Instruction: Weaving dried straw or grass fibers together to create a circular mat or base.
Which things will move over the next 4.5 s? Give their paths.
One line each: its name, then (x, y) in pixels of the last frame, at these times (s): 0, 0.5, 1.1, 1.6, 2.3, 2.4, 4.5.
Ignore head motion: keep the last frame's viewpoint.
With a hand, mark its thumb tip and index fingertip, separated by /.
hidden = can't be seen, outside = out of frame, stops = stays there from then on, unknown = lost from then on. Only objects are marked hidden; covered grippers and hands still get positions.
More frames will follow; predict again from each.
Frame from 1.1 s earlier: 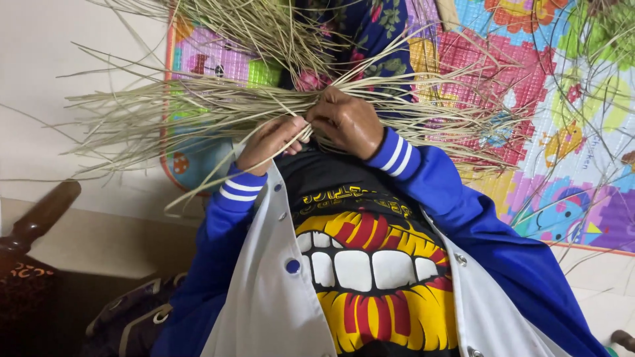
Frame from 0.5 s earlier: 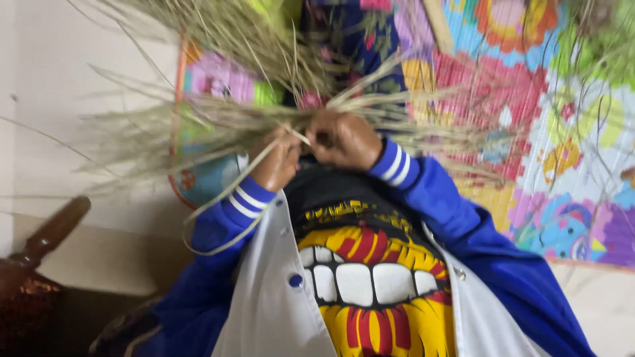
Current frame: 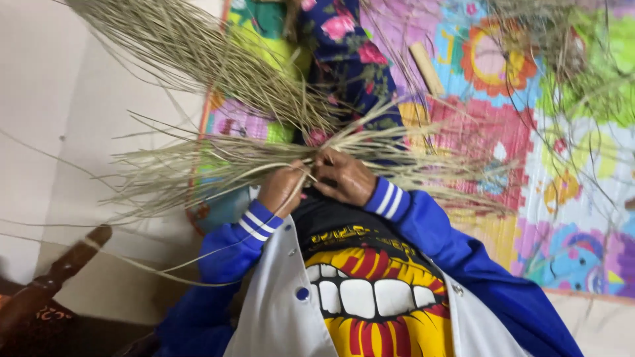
long single straw strand: (253, 230) (269, 217) (260, 214) (263, 215) (272, 213) (270, 210) (254, 216)
left hand: (306, 189)/(306, 180) (308, 178)/(306, 180) (311, 168)/(312, 166) (311, 165)/(310, 168) (315, 165)/(312, 163) (314, 165)/(312, 163) (308, 164)/(309, 166)
right hand: (313, 183)/(320, 179) (313, 186)/(317, 179) (325, 175)/(323, 169) (319, 178)/(323, 168) (323, 172)/(327, 167) (323, 168)/(327, 165) (372, 111)/(367, 102)

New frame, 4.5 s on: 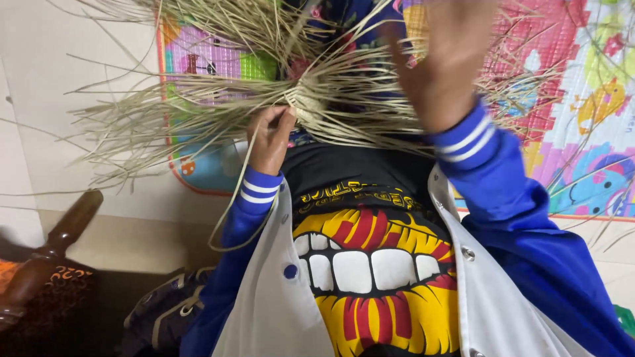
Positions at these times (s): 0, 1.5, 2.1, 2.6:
right hand: (362, 42)/(354, 29) (322, 95)/(315, 87) (297, 117)/(303, 95) (306, 128)/(312, 122)

